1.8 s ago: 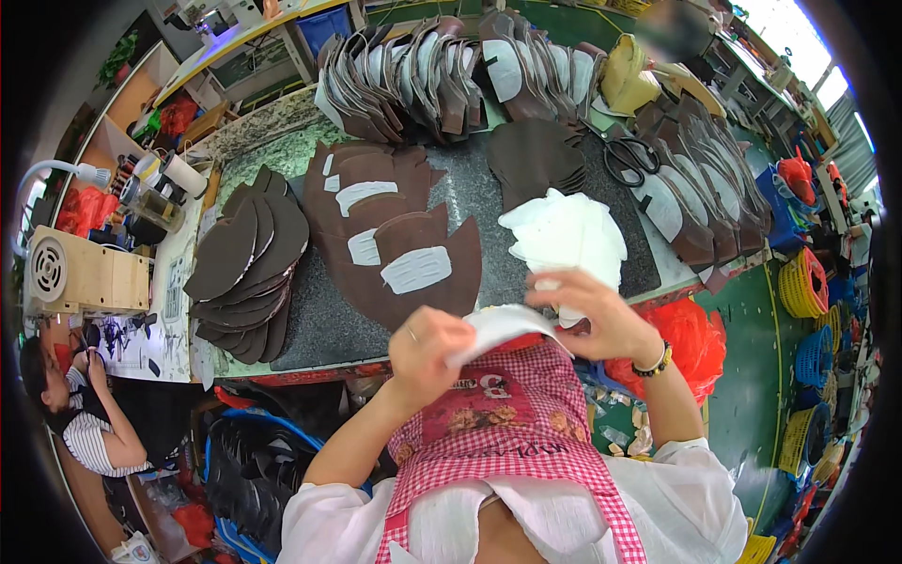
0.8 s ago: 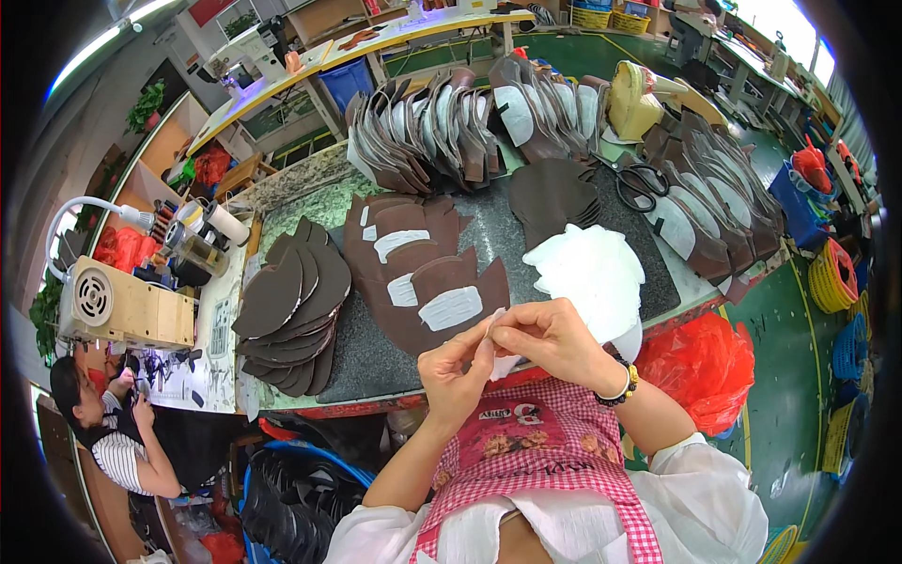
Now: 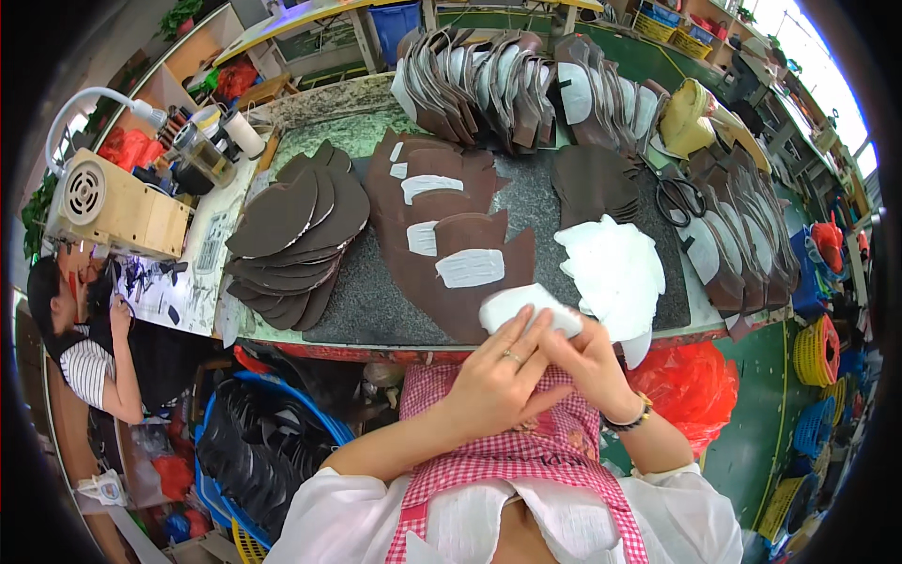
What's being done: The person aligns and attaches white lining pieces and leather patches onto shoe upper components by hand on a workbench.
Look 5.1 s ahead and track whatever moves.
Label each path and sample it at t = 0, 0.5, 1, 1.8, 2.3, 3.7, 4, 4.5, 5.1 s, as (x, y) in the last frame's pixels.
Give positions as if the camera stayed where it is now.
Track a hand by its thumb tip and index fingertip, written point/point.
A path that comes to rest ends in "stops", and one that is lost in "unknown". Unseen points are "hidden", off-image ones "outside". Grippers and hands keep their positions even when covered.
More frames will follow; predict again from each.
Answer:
white lining piece: (528, 306) (475, 311) (490, 320) (490, 337) (490, 337) (490, 337) (490, 337) hidden hidden
dark leather patch: (591, 180) (591, 180) (594, 173) (537, 303) (530, 315) (542, 324) (503, 359) (481, 296) (468, 291)
left hand: (526, 354)/(521, 318) (444, 307)/(430, 304) (468, 360)/(483, 329) (491, 299)/(493, 282) (479, 312)/(487, 312) (536, 427)/(540, 403) (452, 370)/(439, 349) (435, 285)/(434, 286) (434, 288)/(426, 296)
right hand: (548, 350)/(533, 323) (512, 308)/(517, 296) (586, 198)/(595, 189) (509, 303)/(509, 293) (495, 316)/(490, 321) (589, 307)/(545, 299) (562, 364)/(549, 334) (529, 278)/(552, 285) (466, 351)/(463, 286)

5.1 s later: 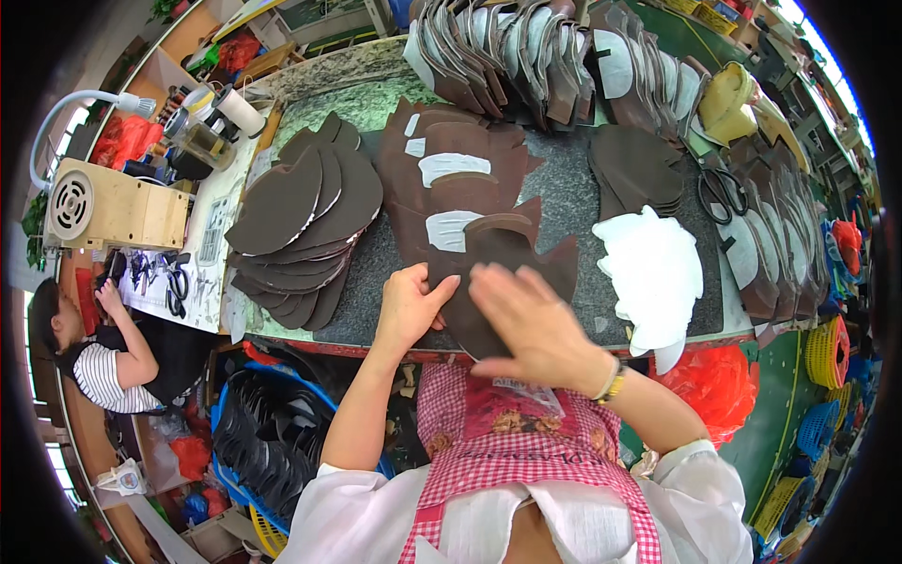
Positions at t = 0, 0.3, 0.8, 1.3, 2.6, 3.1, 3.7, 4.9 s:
white lining piece: hidden hidden hidden (668, 274) (714, 282) (731, 317) (722, 365) (451, 291)
dark leather patch: (493, 289) (503, 292) (496, 284) (467, 255) (291, 193) stops
brown shoe upper with white patch: (500, 224) (500, 224) (500, 224) (507, 266) hidden hidden hidden hidden
left hand: (453, 280)/(444, 287) (467, 332)/(444, 271) (474, 360)/(484, 331) (404, 280)/(432, 262) (604, 248)/(603, 231) (583, 259)/(586, 251) (586, 288)/(590, 287) (423, 261)/(416, 255)
right hand: (489, 354)/(488, 283) (489, 386)/(462, 328) (505, 357)/(494, 285) (606, 286)/(608, 267) (692, 277)/(691, 269) (611, 290)/(618, 271) (632, 303)/(629, 290) (493, 269)/(499, 254)

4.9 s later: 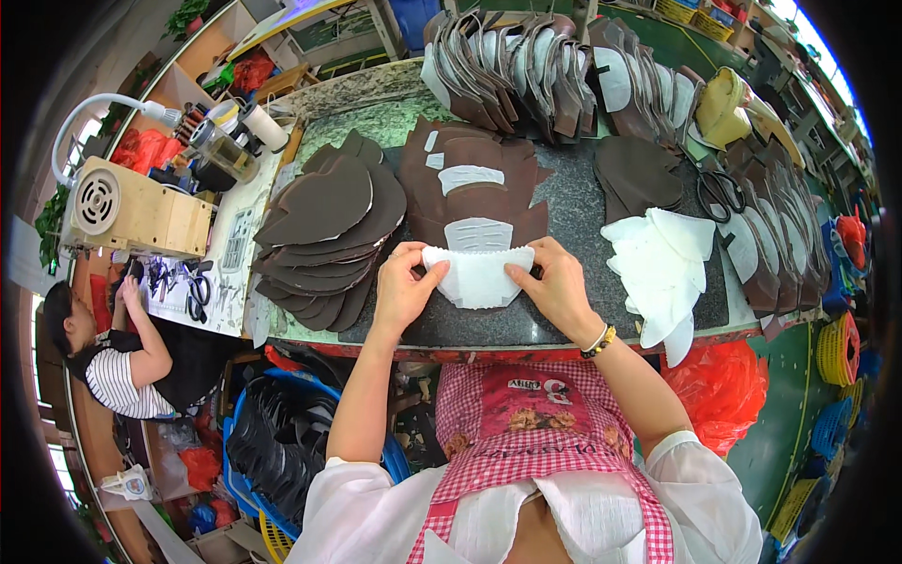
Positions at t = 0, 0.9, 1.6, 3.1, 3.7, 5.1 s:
white lining piece: (478, 276) (529, 337) (529, 337) (529, 337) (529, 337) hidden
dark leather patch: (634, 173) (628, 156) (583, 287) (575, 312) (567, 336) (493, 298)
brown shoe upper with white patch: (478, 235) (498, 294) (525, 277) stops
left hand: (445, 266)/(437, 260) (549, 255)/(532, 189) (567, 257)/(571, 246) (526, 286)/(526, 295) (602, 396)/(601, 362) (446, 286)/(444, 288)
right hand: (511, 271)/(516, 258) (620, 197)/(621, 188) (666, 235)/(682, 201) (531, 321)/(539, 327) (632, 352)/(588, 352) (535, 258)/(570, 261)

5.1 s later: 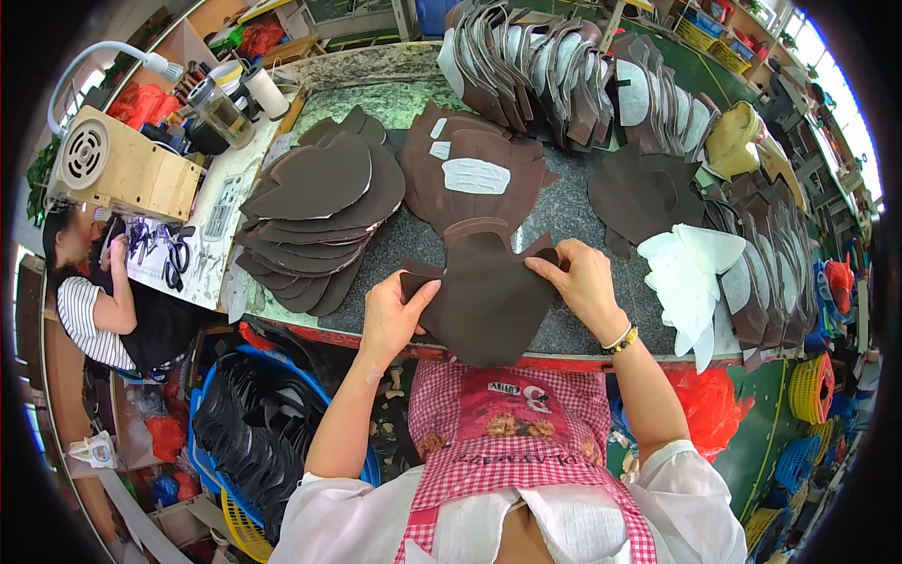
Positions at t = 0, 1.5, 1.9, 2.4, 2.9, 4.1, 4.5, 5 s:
white lining piece: (708, 252) (708, 252) (704, 244) (553, 293) (525, 369) (563, 330) (550, 366) (489, 281)
dark leather patch: (483, 300) (473, 252) (354, 128) stops
brown shoe upper with white patch: (478, 228) (515, 249) hidden hidden hidden hidden hidden hidden
brown shoe upper with white patch: (476, 176) (476, 176) (481, 166) (522, 284) stops
brown shoe upper with white patch: (440, 149) (440, 149) (443, 142) (468, 215) stops
left hand: (435, 281)/(432, 284) (396, 276)/(422, 262) (473, 227)/(461, 187) (511, 310)/(511, 288) (466, 376)/(477, 365) (506, 299)/(520, 285) (535, 338)/(544, 315) (475, 303)/(475, 281)
right hand: (530, 264)/(564, 271) (538, 206)/(540, 182) (687, 253)/(693, 250) (598, 294)/(599, 275) (581, 375)/(584, 365) (553, 348)/(557, 337) (546, 341)/(543, 331) (569, 434)/(565, 406)

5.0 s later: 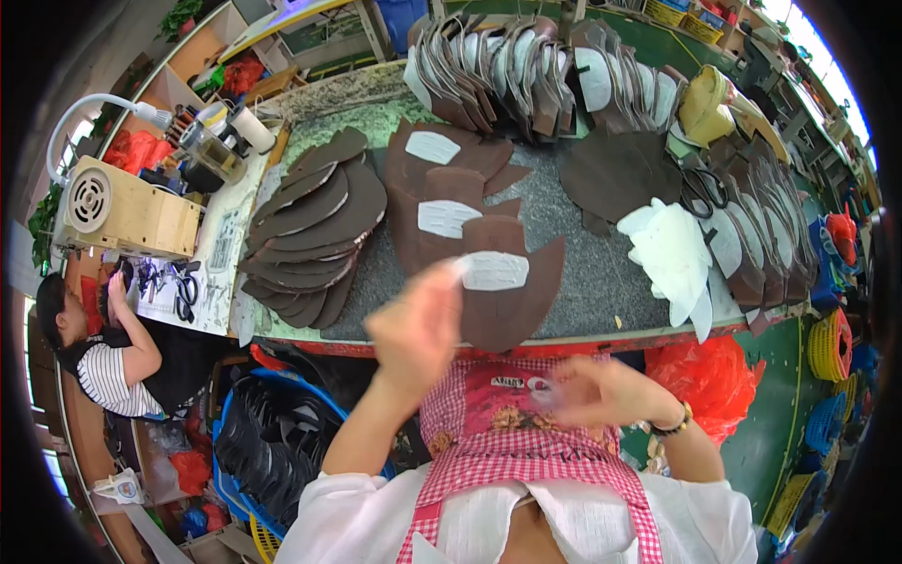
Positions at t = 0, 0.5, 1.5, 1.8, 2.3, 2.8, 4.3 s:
white lining piece: (459, 271) (504, 333) (509, 327) (515, 341) stops
dark leather patch: (609, 173) (609, 173) (612, 173) (575, 290) (562, 322) (549, 321) (525, 341)
clear backing film: (544, 393) (570, 385) hidden hidden hidden hidden hidden
left hand: (455, 296)/(453, 275) (472, 328)/(470, 310) (506, 369)/(522, 336) (546, 290)/(539, 233) (511, 306)/(517, 282) (501, 313)/(509, 315) (510, 365)/(519, 349)
right hand: (569, 416)/(563, 389) (544, 323)/(542, 328) (601, 202)/(604, 200) (596, 278)/(598, 273) (520, 296)/(516, 298) (516, 317)/(515, 324) (574, 340)/(542, 329)

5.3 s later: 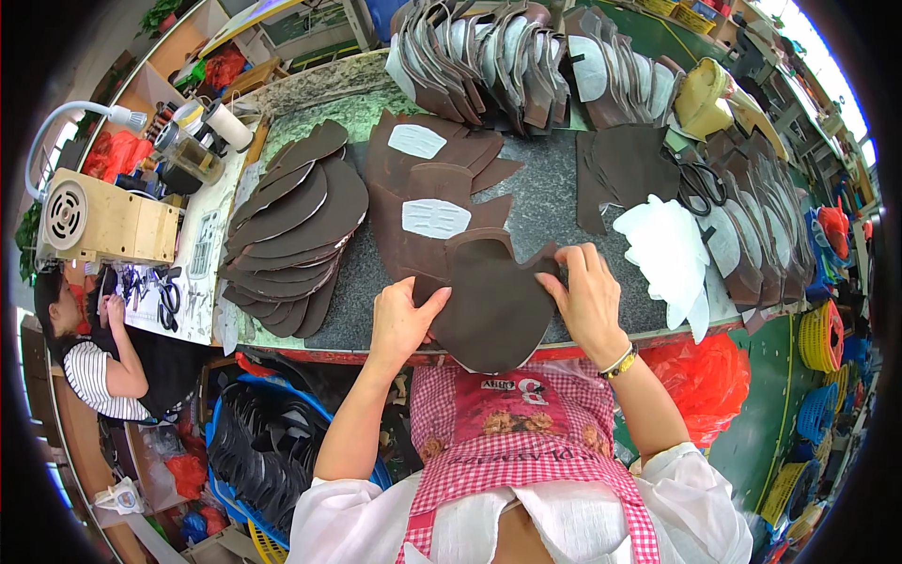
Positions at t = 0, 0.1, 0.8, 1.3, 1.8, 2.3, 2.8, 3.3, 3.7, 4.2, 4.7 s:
white lining piece: hidden hidden hidden (668, 259) (674, 273) (698, 231) (761, 221) (631, 274) (715, 251) (678, 273) (530, 313)
dark leather patch: (489, 303) (477, 308) (480, 302) (303, 189) (298, 203) stops
brown shoe upper with white patch: (435, 217) (435, 217) (435, 217) (435, 217) (435, 217) (435, 217) (435, 217) (435, 217) (435, 217) (509, 276) (506, 266)
clear backing film: hidden hidden hidden hidden hidden hidden hidden (609, 265) (542, 383) (517, 397) (514, 389)
left hand: (446, 290)/(435, 295) (443, 289)/(427, 295) (471, 371)/(494, 347) (278, 268)/(297, 239) (634, 325)/(649, 281) (648, 305)/(653, 257) (652, 294)/(649, 244) (581, 251)/(574, 260) (498, 378)/(498, 351) (526, 342)/(520, 312) (484, 281)/(511, 264)
right hand: (538, 282)/(556, 263) (504, 318)/(513, 272) (484, 277)/(483, 225) (663, 266)/(667, 247) (676, 256)/(677, 253) (715, 240)/(715, 234) (779, 265)/(788, 258) (665, 270)/(679, 253) (747, 266)/(747, 256) (707, 268)/(704, 262) (585, 306)/(574, 296)

